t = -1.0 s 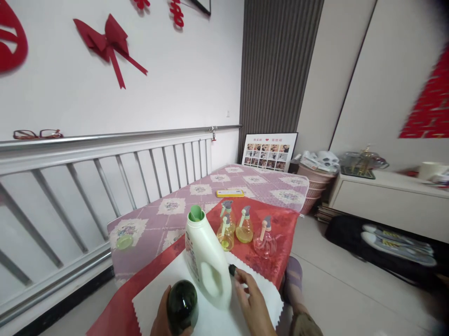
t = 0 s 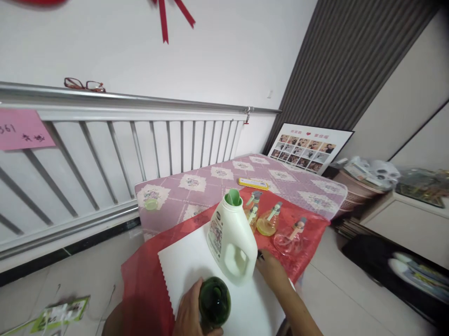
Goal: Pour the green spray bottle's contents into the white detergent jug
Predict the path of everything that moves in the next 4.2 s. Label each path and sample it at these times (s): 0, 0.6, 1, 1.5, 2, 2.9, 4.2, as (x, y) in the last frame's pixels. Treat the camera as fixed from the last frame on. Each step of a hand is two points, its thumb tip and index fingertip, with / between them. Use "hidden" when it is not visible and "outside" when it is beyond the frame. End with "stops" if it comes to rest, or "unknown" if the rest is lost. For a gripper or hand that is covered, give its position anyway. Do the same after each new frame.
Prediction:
black pump head with tube: (260, 255) (263, 260) (239, 280) (222, 291) (222, 295) (224, 288) (220, 292)
left hand: (206, 331)/(198, 281) (209, 330)/(201, 281) (209, 332)/(202, 282) (212, 326)/(202, 282) (211, 322)/(201, 281) (210, 330)/(202, 281) (213, 325)/(200, 282)
right hand: (256, 256)/(256, 255) (255, 267)/(256, 254) (227, 288)/(233, 266) (218, 298)/(215, 280) (218, 299)/(215, 283) (221, 293)/(219, 276) (221, 303)/(216, 273)

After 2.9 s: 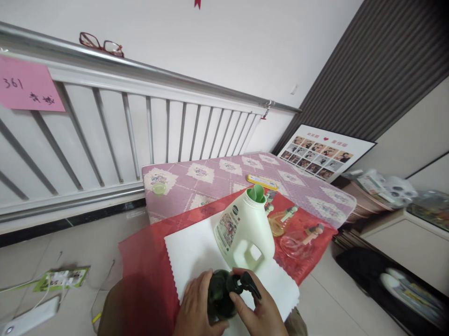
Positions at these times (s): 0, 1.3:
right hand: (235, 290)/(232, 272) (233, 299)/(229, 268)

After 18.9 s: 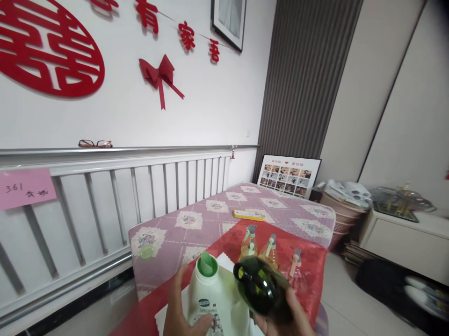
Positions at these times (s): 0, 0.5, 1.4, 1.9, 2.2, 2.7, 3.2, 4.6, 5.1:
dark green bottle: (262, 287) (248, 252) (239, 245) (237, 244) stops
left hand: (199, 308)/(183, 268) (209, 296)/(200, 261) stops
right hand: (285, 276)/(255, 267) (259, 244)/(252, 240) (247, 237)/(249, 223) (241, 236)/(246, 218) (239, 239)/(244, 216) stops

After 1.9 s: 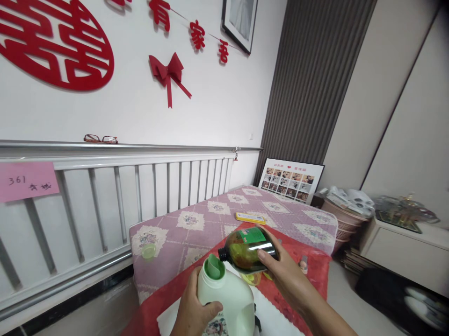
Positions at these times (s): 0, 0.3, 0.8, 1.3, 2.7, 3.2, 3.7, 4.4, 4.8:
right hand: (255, 242)/(256, 223) (253, 245)/(255, 221) (251, 246)/(253, 221) (250, 245)/(251, 222) (252, 246)/(253, 219) (252, 248)/(253, 220) (251, 247)/(254, 219) (249, 249)/(252, 219) (249, 248)/(251, 216)

